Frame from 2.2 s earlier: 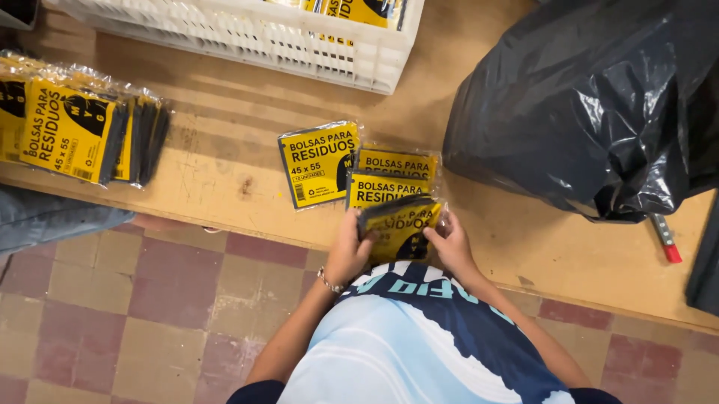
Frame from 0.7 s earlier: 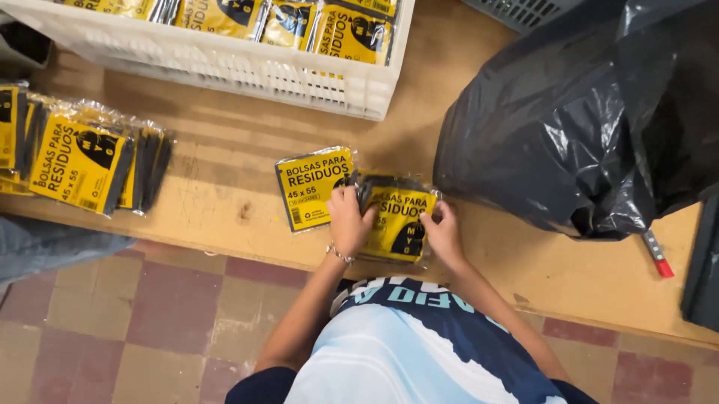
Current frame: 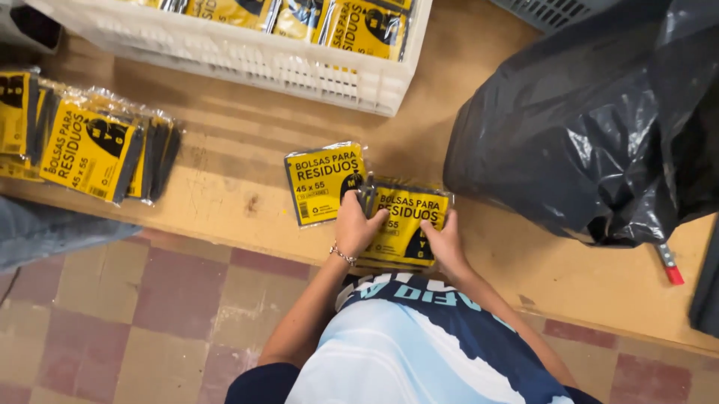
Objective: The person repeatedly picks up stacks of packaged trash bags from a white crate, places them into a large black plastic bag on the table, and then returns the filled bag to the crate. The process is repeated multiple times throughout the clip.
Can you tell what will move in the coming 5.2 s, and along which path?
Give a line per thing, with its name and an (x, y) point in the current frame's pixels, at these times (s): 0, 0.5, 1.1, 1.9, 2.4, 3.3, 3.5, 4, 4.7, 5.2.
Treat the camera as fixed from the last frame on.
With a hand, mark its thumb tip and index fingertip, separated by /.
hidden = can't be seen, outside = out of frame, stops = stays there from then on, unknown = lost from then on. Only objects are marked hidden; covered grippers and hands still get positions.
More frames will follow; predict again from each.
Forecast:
stack of yellow trash bag packets: (407, 227) (336, 193) (336, 176) (336, 176) (336, 176) (336, 176) (336, 176) (329, 188) (372, 195) (374, 207)
small bunch of yellow trash bag packets: hidden outside outside outside outside (340, 256) (338, 239) hidden hidden hidden
left hand: (386, 214)/(365, 203) (318, 183)/(293, 183) (312, 42)/(297, 41) outside outside (313, 255)/(314, 237) (322, 227)/(324, 219) (311, 187)/(281, 182) (345, 214)/(328, 168) (349, 234)/(330, 165)
right hand: (419, 225)/(436, 215) (353, 181)/(372, 165) (402, 181)/(411, 175) (404, 196)/(415, 181) (402, 193)/(415, 176) (379, 245)/(371, 240) (375, 221)/(370, 236) (340, 179)/(371, 173) (402, 206)/(404, 182) (389, 243)/(422, 179)

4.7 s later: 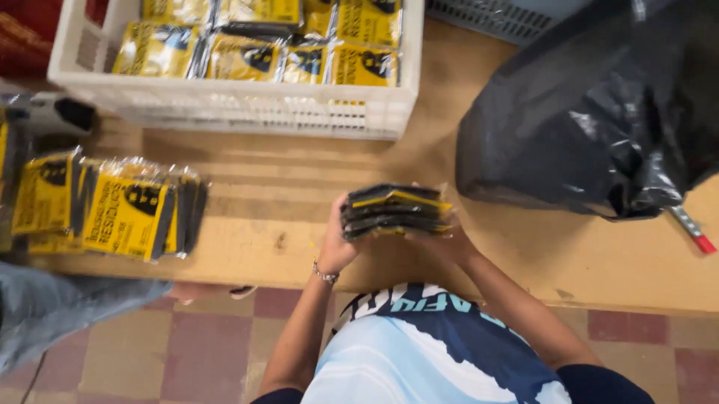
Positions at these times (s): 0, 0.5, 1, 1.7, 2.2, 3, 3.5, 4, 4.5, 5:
stack of yellow trash bag packets: (395, 212) (399, 224) (401, 218) (412, 250) (408, 251) (413, 273) (435, 310) outside (664, 147) (617, 144)
large black plastic bag: (590, 112) (590, 112) (590, 112) (590, 112) (648, 124) (708, 137) (708, 137) (708, 137) (588, 141) (598, 148)
left hand: (374, 234)/(351, 193) (379, 254)/(351, 192) (397, 229)/(379, 196) (401, 244)/(397, 244) (400, 243)/(394, 243) (376, 292)/(350, 295) (421, 324)/(385, 299) outside (623, 244)/(606, 233) (650, 231)/(650, 220)
right hand: (425, 218)/(422, 197) (418, 256)/(439, 191) (408, 243)/(418, 217) (624, 266)/(622, 278) (702, 198)/outside (403, 259)/(411, 231) (476, 329)/(456, 263) outside/(692, 173) (680, 140)/(656, 127) (631, 138)/(627, 129)

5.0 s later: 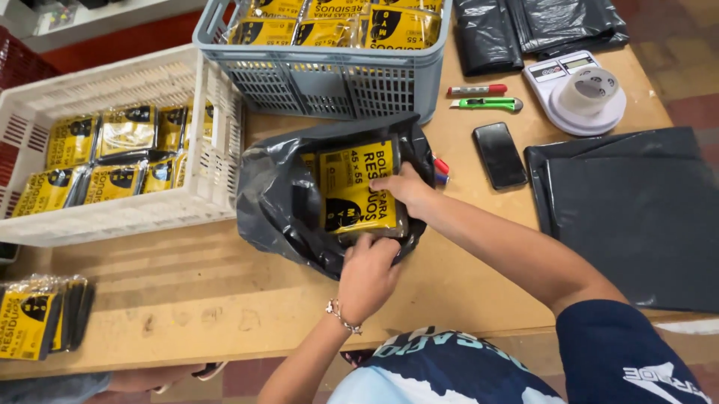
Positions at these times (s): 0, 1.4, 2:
left hand: (396, 259)/(391, 249) (380, 175)/(372, 146) (236, 220)/(229, 206)
right hand: (361, 183)/(382, 171) (322, 126)/(332, 100) (429, 174)/(429, 150)

